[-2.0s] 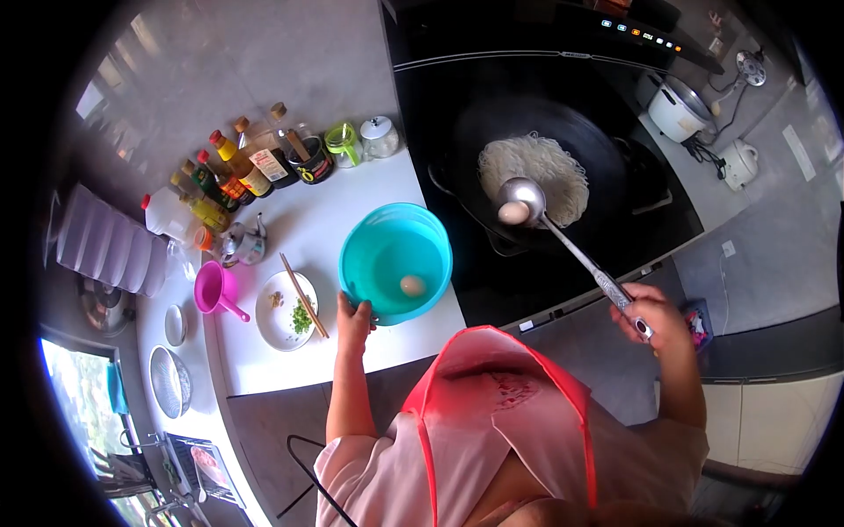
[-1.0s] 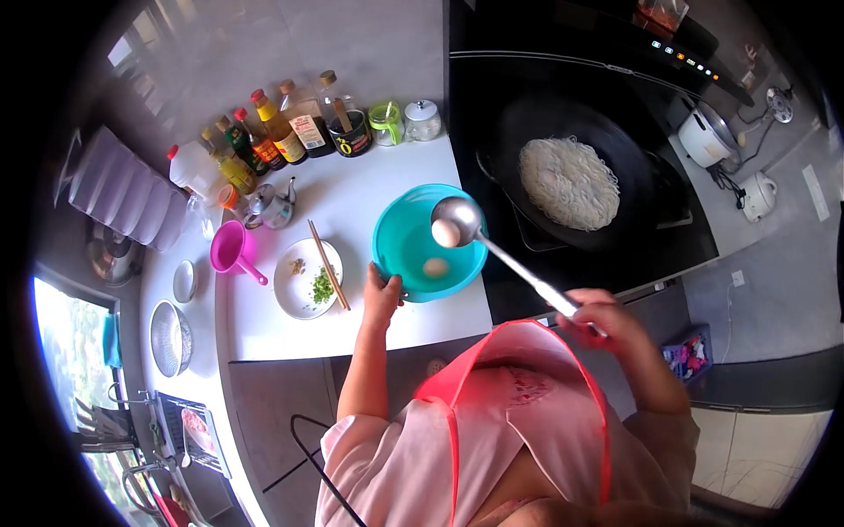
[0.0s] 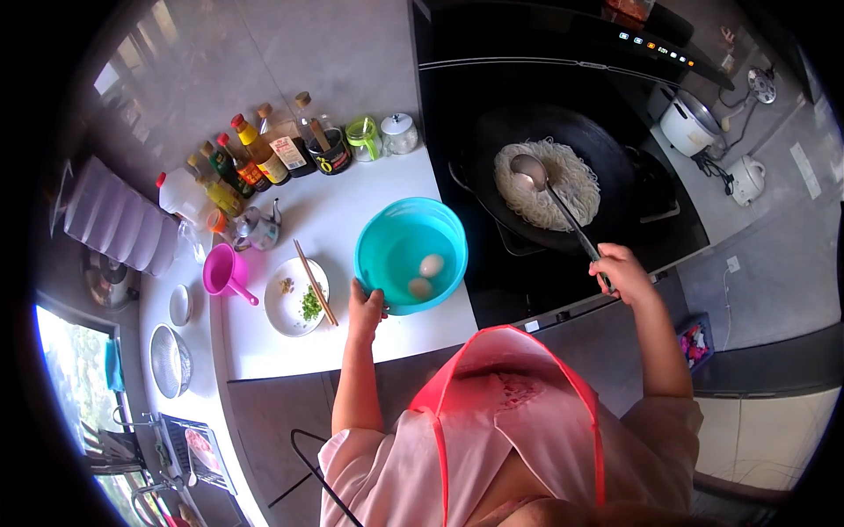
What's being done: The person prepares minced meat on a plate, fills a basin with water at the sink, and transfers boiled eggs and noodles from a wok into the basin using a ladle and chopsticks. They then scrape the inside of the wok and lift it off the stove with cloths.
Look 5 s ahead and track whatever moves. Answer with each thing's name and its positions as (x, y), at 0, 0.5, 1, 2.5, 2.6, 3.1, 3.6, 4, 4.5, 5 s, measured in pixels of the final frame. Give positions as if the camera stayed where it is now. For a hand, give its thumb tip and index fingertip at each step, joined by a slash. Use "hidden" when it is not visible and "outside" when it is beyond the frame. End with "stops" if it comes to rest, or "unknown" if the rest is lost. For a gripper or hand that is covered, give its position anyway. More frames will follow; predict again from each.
metal ladle: (567, 215) (595, 230) (585, 246) (461, 270) (459, 272) (434, 279) (351, 307) (306, 321) (326, 322) (332, 320)
pair of wooden chopsticks: (315, 282) (315, 282) (315, 282) (315, 282) (315, 282) (315, 286) (307, 287) (254, 321) (255, 329) (301, 297)
boiled egg: hidden (534, 195) (529, 216) (396, 252) stops
left hand: (378, 292)/(369, 279) (378, 290)/(370, 278) (377, 290)/(368, 278) (379, 291)/(364, 274) (378, 289)/(362, 274) (333, 322)/(345, 336) (315, 326)/(326, 325) (278, 367)/(286, 365) (275, 375)/(284, 373) (318, 361)/(330, 358)
right hand: (596, 269)/(597, 270) (645, 290)/(635, 289) (635, 328)/(633, 327) (522, 320)/(522, 318) (525, 327)/(525, 325) (527, 336)/(520, 336) (436, 343)/(424, 346) (372, 356)/(374, 355) (394, 350)/(374, 326) (399, 347)/(387, 328)

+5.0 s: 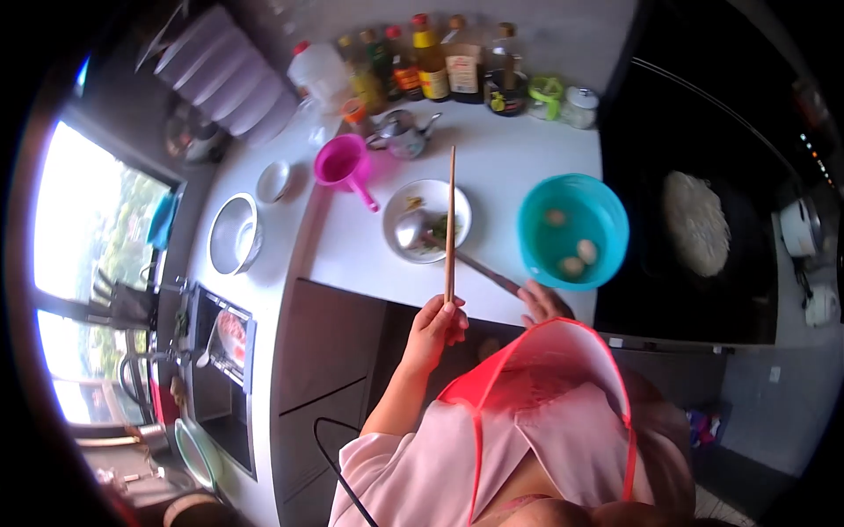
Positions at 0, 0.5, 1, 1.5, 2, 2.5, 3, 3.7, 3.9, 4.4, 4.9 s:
teal plastic basin: (572, 231) (572, 231) (572, 231) (572, 231) (572, 231) (573, 232) (579, 240) (606, 254) (608, 255) (613, 256) (616, 254)
metal ladle: (472, 263) (487, 277) stops
pair of wooden chopsticks: (451, 227) (663, 238) (724, 247) (713, 238) (726, 235) (744, 247) (713, 224) (707, 227) (708, 224) (693, 232) (664, 258)
white noodles: (696, 223) (696, 223) (695, 221) (695, 222) (694, 223) (685, 222) (670, 215) (661, 215) (659, 211) (629, 222) (631, 247)
left hand: (451, 303)/(463, 305) (647, 314)/(646, 302) (517, 258)/(504, 248) (498, 252)/(491, 246) (530, 263)/(508, 251) (552, 266)/(540, 258) (549, 272)/(542, 264) (575, 281)/(567, 268) (578, 278)/(568, 264) (583, 280)/(573, 267) (578, 284)/(574, 270)
right hand: (525, 316)/(524, 294) (663, 278)/(664, 271) (738, 252)/(736, 248) (733, 250)/(728, 244) (739, 238)/(735, 233) (764, 242)/(760, 240) (738, 223)/(729, 225) (731, 224)/(724, 228) (735, 222)/(728, 227) (728, 223)/(716, 230) (689, 239)/(680, 250)

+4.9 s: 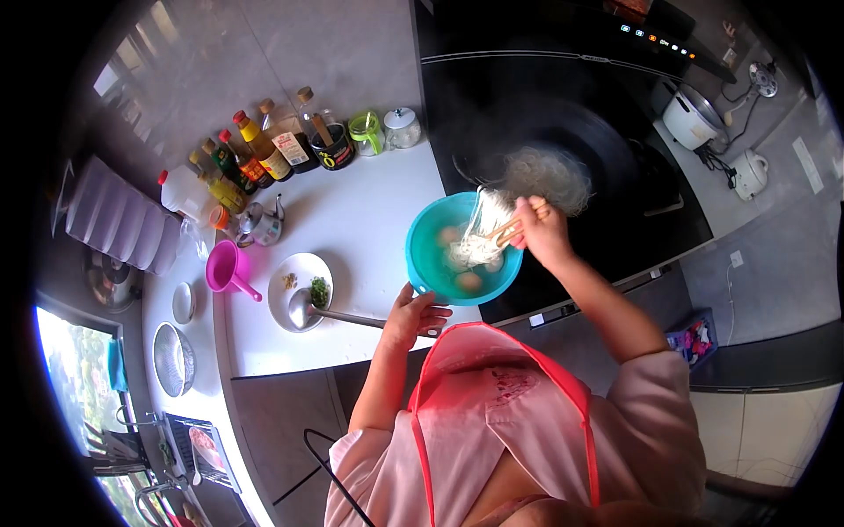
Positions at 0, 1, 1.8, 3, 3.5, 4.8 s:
pair of wooden chopsticks: (509, 229) (577, 159) (567, 187) (602, 203) (560, 195) (516, 225)
white noodles: (484, 233) (491, 221) (497, 217) (494, 237) (499, 230) (477, 239)
right hand: (517, 201)/(515, 215) (596, 141)/(589, 146) (603, 165)/(593, 175) (640, 185)/(625, 184) (581, 185)/(572, 188) (538, 230)/(533, 228)

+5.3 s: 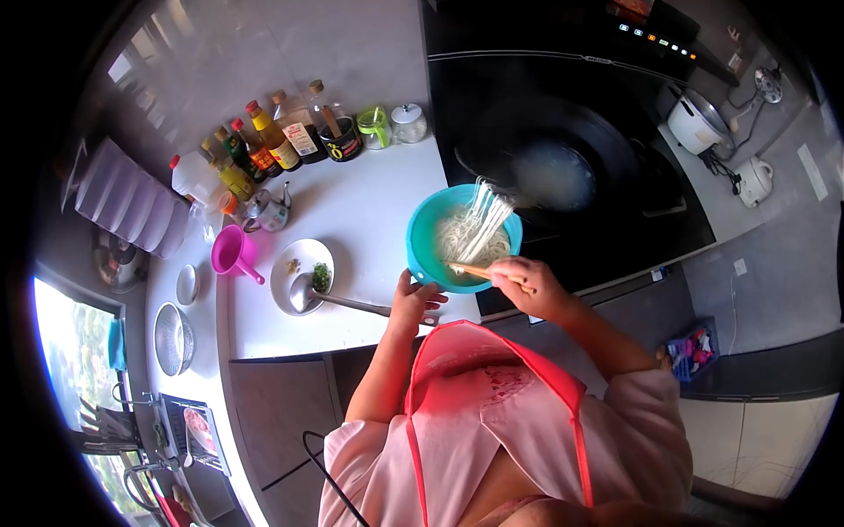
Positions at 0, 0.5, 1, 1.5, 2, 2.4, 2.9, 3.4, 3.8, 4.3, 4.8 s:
pair of wooden chopsticks: (485, 274) (618, 180) (572, 163) (570, 184) (543, 244) (528, 233) (485, 284) (606, 183) (579, 163) (570, 180) (550, 226)
right hand: (501, 273)/(498, 266) (640, 159)/(634, 160) (592, 146)/(586, 152) (607, 163)/(597, 173) (556, 254)/(554, 243) (537, 257)/(537, 245) (498, 302)/(498, 292) (632, 168)/(624, 167) (595, 148)/(590, 151) (597, 161)/(593, 169) (577, 207)/(570, 214)

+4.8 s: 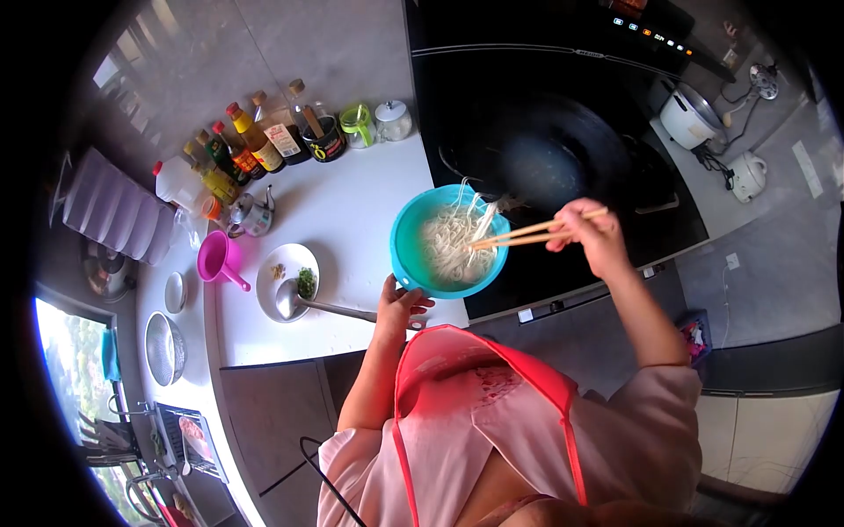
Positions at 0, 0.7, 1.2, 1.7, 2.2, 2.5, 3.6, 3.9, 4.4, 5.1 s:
pair of wooden chopsticks: (538, 232) (499, 242) (473, 295) (482, 219) (460, 300) (524, 249) (537, 225) (552, 191) (559, 171) (557, 134)
right hand: (567, 213)/(559, 219) (513, 270)/(513, 257) (491, 319)/(488, 307) (494, 251)/(488, 238) (475, 320)/(470, 307) (534, 272)/(534, 258) (568, 213)/(556, 215) (575, 182)/(568, 183) (587, 150)/(577, 156) (580, 119)/(572, 124)

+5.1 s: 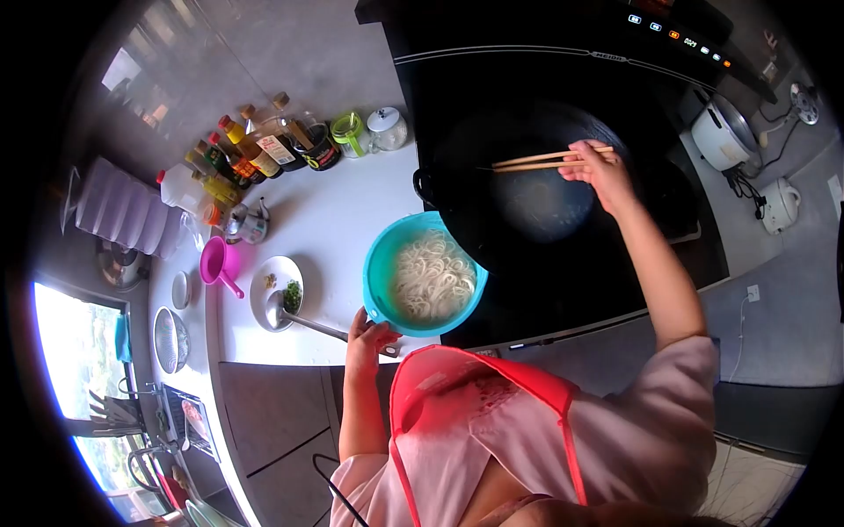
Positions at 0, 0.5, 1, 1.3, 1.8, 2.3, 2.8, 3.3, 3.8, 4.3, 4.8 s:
pair of wooden chopsticks: (551, 161) (543, 165) (613, 177) (567, 181) (535, 183) (469, 230) (588, 186) (554, 187) (529, 199) (465, 289) (415, 344)
right hand: (580, 144)/(572, 149) (569, 147)/(562, 154) (632, 154)/(626, 158) (592, 161)/(585, 170) (595, 158)/(584, 168) (521, 193)/(505, 205) (619, 162)/(613, 161) (582, 167)/(576, 174) (588, 171)/(574, 178) (475, 291)/(473, 283) (435, 364)/(427, 354)

